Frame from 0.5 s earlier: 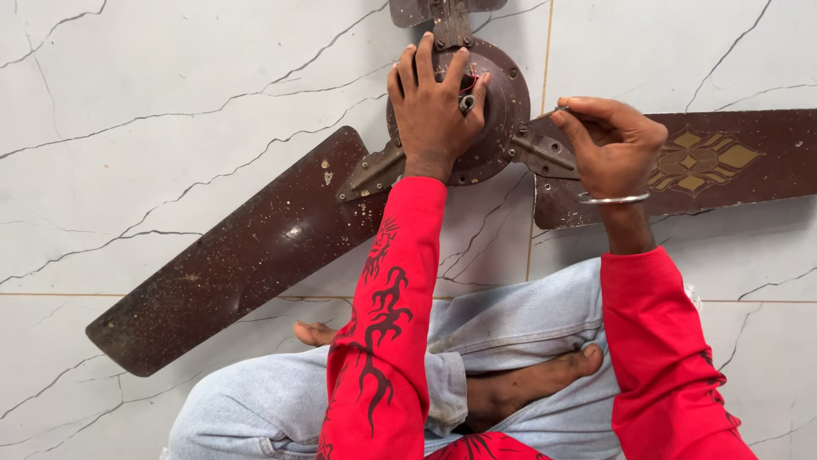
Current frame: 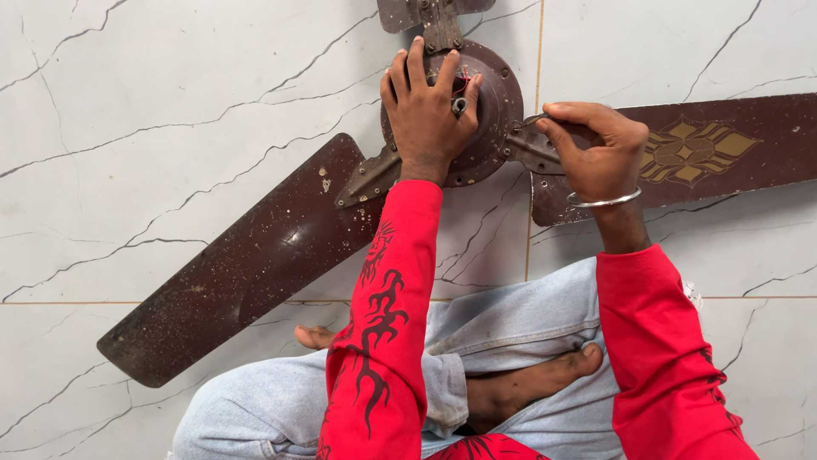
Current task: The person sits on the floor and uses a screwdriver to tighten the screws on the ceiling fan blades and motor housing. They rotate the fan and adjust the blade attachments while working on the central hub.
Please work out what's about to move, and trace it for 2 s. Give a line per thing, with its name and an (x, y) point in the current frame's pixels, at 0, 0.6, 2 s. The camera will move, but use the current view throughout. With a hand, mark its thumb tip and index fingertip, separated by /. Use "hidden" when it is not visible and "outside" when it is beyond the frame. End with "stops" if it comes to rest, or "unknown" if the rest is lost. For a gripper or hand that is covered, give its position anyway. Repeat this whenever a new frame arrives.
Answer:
right hand: (541, 121)/(551, 105) (536, 120)/(546, 108) (525, 123)/(536, 112)

